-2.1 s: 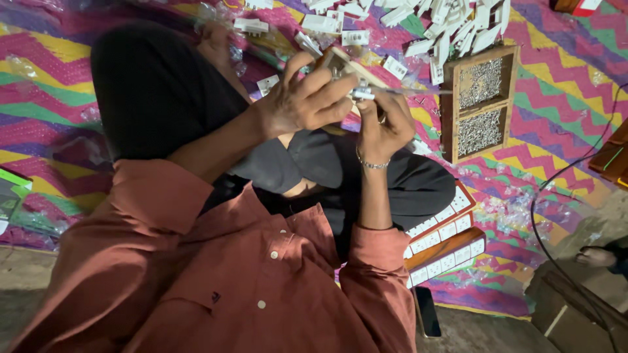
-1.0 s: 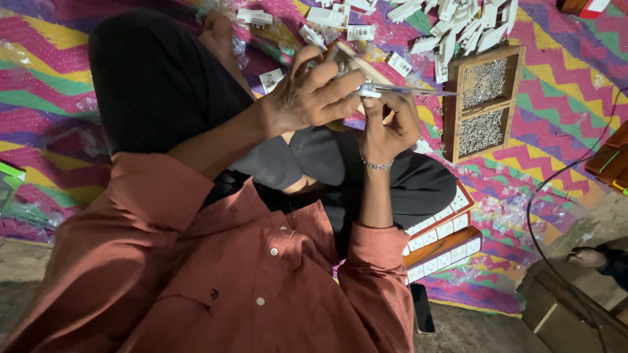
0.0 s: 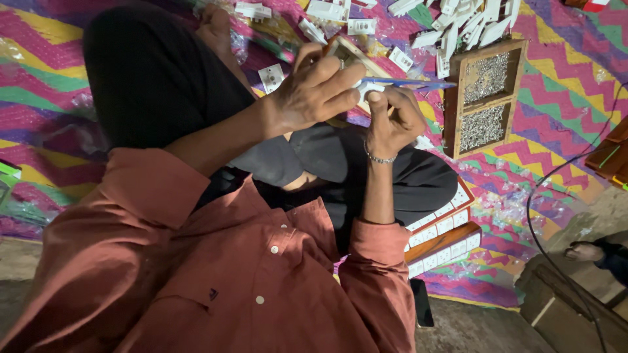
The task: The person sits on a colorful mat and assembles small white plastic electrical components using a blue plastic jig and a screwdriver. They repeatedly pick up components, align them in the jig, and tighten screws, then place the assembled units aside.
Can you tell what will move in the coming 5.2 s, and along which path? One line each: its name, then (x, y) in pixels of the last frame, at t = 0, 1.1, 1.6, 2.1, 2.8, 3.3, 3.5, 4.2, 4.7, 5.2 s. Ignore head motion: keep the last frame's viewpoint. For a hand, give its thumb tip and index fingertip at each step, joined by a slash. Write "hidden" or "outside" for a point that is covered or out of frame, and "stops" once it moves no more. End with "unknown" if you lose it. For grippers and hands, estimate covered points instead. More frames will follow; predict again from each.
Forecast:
blue plastic switch plate with white modules: (394, 82) (384, 92) (384, 94) (349, 27) (299, 5) outside outside (350, 2) (356, 16) (359, 16)
left hand: (349, 98)/(354, 92) (359, 101)/(349, 96) (356, 104)/(349, 98) (326, 56)/(329, 2) (284, 20)/outside (306, 25)/(325, 16) (316, 27)/(344, 27) (313, 37)/(343, 42) (318, 51)/(344, 55) (322, 52)/(343, 51)
right hand: (374, 89)/(379, 92) (362, 96)/(389, 91) (369, 95)/(388, 91) (516, 91)/(511, 89) (465, 82)/(468, 77) (460, 76)/(465, 81) (490, 66)/(491, 66) (368, 51)/(366, 53) (362, 50)/(360, 49) (366, 51)/(369, 52)

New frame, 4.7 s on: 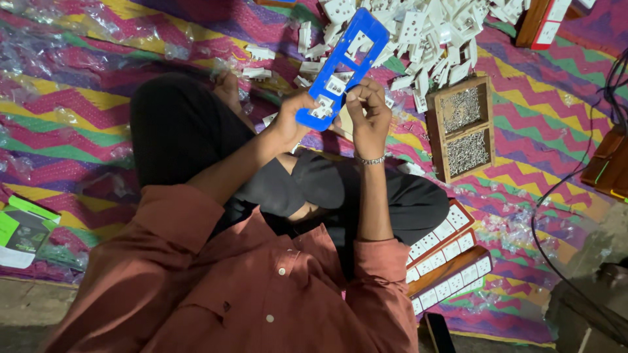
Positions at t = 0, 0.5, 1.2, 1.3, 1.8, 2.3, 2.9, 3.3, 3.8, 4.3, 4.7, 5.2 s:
blue plastic switch plate with white modules: (342, 71) (344, 70) (345, 73) (344, 74) (345, 80) (344, 82) (344, 80) (345, 83) stops
left hand: (313, 100)/(336, 102) (317, 101)/(335, 99) (318, 101)/(338, 103) (317, 99)/(338, 103) (318, 101)/(345, 107) (318, 101)/(344, 106) (314, 100)/(340, 103) (316, 104)/(342, 111) (318, 107)/(341, 109) (319, 114)/(344, 108) (318, 116)/(344, 115) (317, 112)/(344, 108)
right hand: (350, 96)/(349, 96) (353, 96)/(355, 96) (354, 95)/(355, 94) (353, 95)/(355, 94) (352, 104)/(354, 96) (348, 104)/(354, 100) (344, 108)/(353, 98) (347, 107)/(354, 103) (350, 109)/(356, 104) (350, 107)/(359, 104) (346, 109)/(359, 108) (348, 113)/(363, 101)

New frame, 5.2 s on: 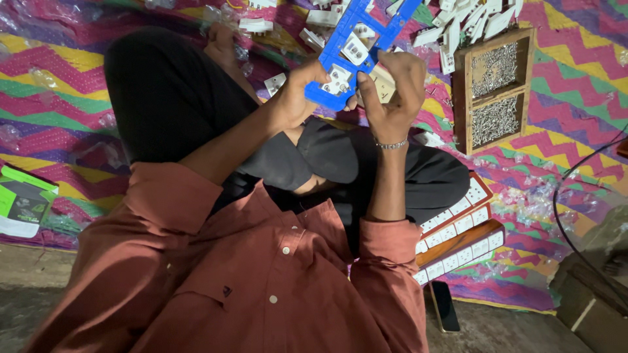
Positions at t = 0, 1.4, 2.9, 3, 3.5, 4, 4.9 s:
left hand: (326, 74)/(357, 68) (326, 73)/(357, 75) (323, 72)/(343, 68) (324, 74)/(345, 69) (325, 71)/(347, 65) (325, 73)/(347, 66) (325, 68)/(348, 60)
right hand: (362, 74)/(379, 60) (360, 73)/(373, 66) (361, 72)/(372, 62) (362, 72)/(373, 63) (363, 73)/(380, 65) (362, 73)/(368, 72) (364, 71)/(377, 64)

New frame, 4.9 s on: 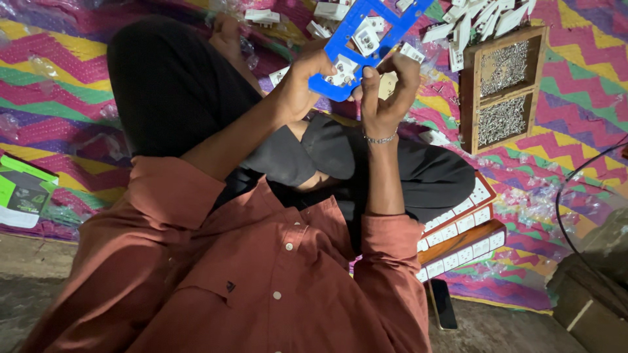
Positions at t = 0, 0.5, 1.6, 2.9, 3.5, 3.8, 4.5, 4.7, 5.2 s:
blue plastic switch plate with white modules: (372, 28) (372, 29) (373, 30) (371, 32) (368, 28) (364, 30) (386, 43) (396, 60) (400, 88)
left hand: (331, 63)/(355, 54) (330, 66)/(352, 58) (331, 68)/(353, 61) (330, 68)/(353, 60) (327, 59)/(358, 55) (326, 60)/(364, 60) (342, 80)/(368, 40) (340, 94)/(362, 49) (357, 103)/(374, 65)
right hand: (371, 67)/(384, 60) (370, 68)/(379, 64) (369, 69)/(378, 69) (368, 66)/(378, 60) (370, 66)/(380, 67) (374, 64)/(389, 61) (376, 64)/(380, 60) (379, 68)/(381, 66) (389, 73)/(383, 65)

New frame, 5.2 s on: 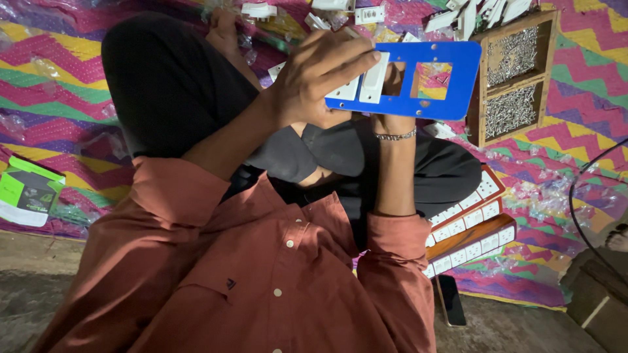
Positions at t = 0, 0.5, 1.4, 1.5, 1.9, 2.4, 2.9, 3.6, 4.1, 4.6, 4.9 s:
blue plastic switch plate with white modules: (402, 79) (402, 74) (386, 47) (343, 28) (274, 10) (305, 24) (325, 20) (361, 17) (363, 28) (366, 36) (366, 29)
left hand: (359, 97)/(374, 56) (350, 98)/(373, 51) (344, 81)/(345, 8) (341, 58)/(324, 8) (253, 1)/outside (302, 19)/(310, 8) (326, 23)/outside (355, 41)/(355, 13) (354, 45)/(355, 25) (356, 49)/(356, 40) (352, 53)/(357, 35)
right hand: (391, 65)/(385, 56) (391, 67)/(392, 53) (373, 57)/(368, 43) (400, 50)/(400, 41) (505, 55)/(515, 45) (509, 40)/(512, 34) (491, 34)/(491, 29) (374, 68)/(385, 70) (398, 66)/(398, 68) (376, 69)/(381, 65) (368, 70)/(369, 61)

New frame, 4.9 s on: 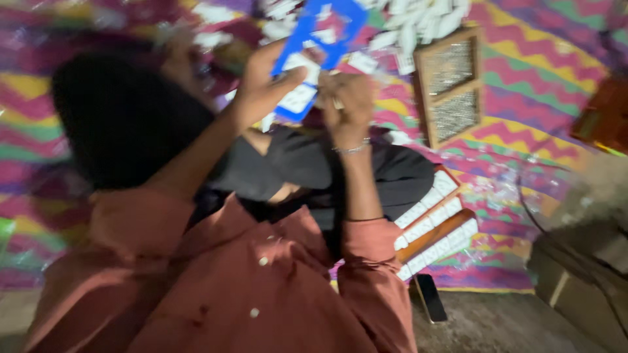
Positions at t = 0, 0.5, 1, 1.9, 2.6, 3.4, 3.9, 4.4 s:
blue plastic switch plate with white modules: (317, 51) (285, 30) (289, 38) (286, 49) (271, 34) (273, 47) (289, 52) (309, 66)
left hand: (307, 73)/(310, 57) (283, 62)/(282, 47) (287, 69)/(284, 49) (286, 69)/(288, 39) (259, 55)/(279, 32) (261, 45)/(287, 45) (277, 58)/(302, 57) (298, 74)/(310, 65)
right hand: (323, 87)/(324, 79) (287, 84)/(298, 57) (314, 74)/(335, 44) (312, 85)/(308, 70) (419, 58)/(423, 51) (452, 45)/(458, 33) (353, 73)/(356, 68) (316, 88)/(317, 78)

